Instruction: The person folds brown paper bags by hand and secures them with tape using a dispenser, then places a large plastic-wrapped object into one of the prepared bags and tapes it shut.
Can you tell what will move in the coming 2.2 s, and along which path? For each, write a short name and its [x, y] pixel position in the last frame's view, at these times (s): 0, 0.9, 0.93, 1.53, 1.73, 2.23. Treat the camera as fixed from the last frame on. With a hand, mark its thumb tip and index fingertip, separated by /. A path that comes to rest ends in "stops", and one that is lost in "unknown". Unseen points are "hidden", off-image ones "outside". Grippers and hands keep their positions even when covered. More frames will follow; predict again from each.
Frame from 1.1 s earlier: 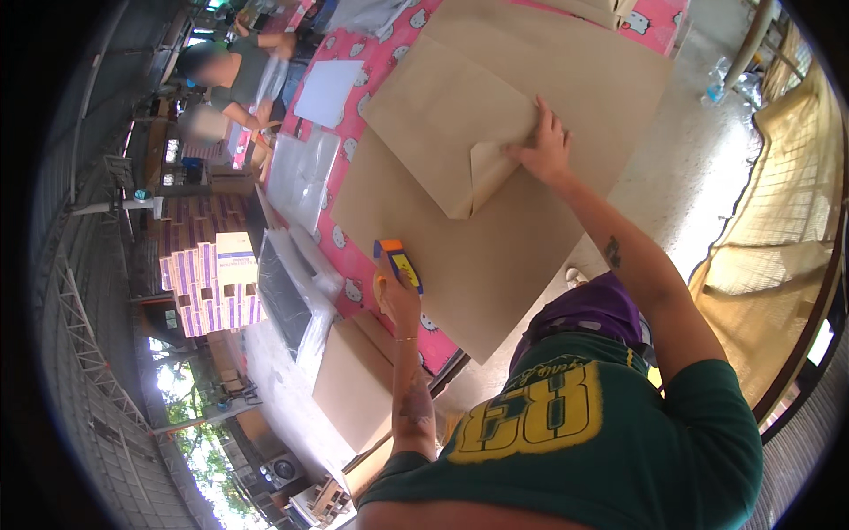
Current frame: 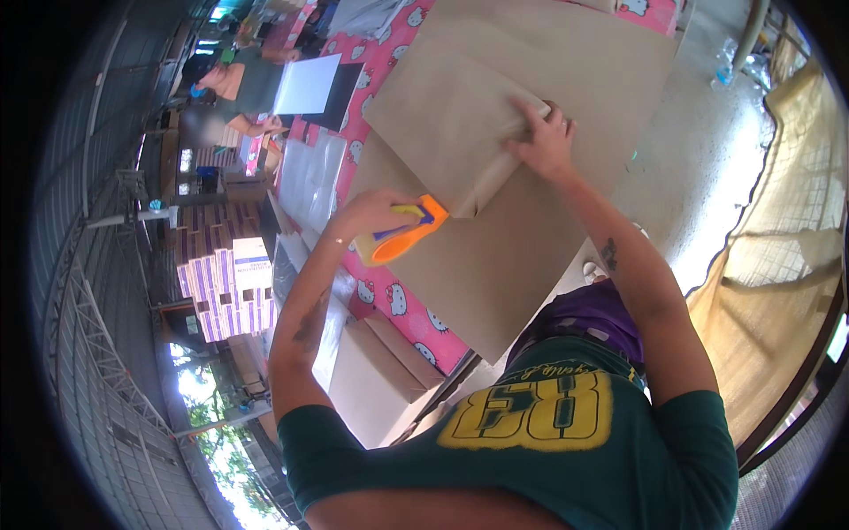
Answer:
orange and blue tape dispenser: [401, 232] [360, 283] stops
brown paper-wrapped package: [454, 127] [456, 119] [456, 118] [407, 101] [432, 126] [430, 123]
left hand: [419, 215]/[420, 197] [460, 195]/[436, 191] [458, 195]/[436, 191] [358, 220]/[317, 217] [407, 203]/[361, 197] [128, 246]/[109, 228]
right hand: [507, 146]/[518, 97] [514, 142]/[522, 94] [515, 144]/[523, 95] [470, 4]/outside [512, 99]/[486, 54] [494, 90]/[476, 40]

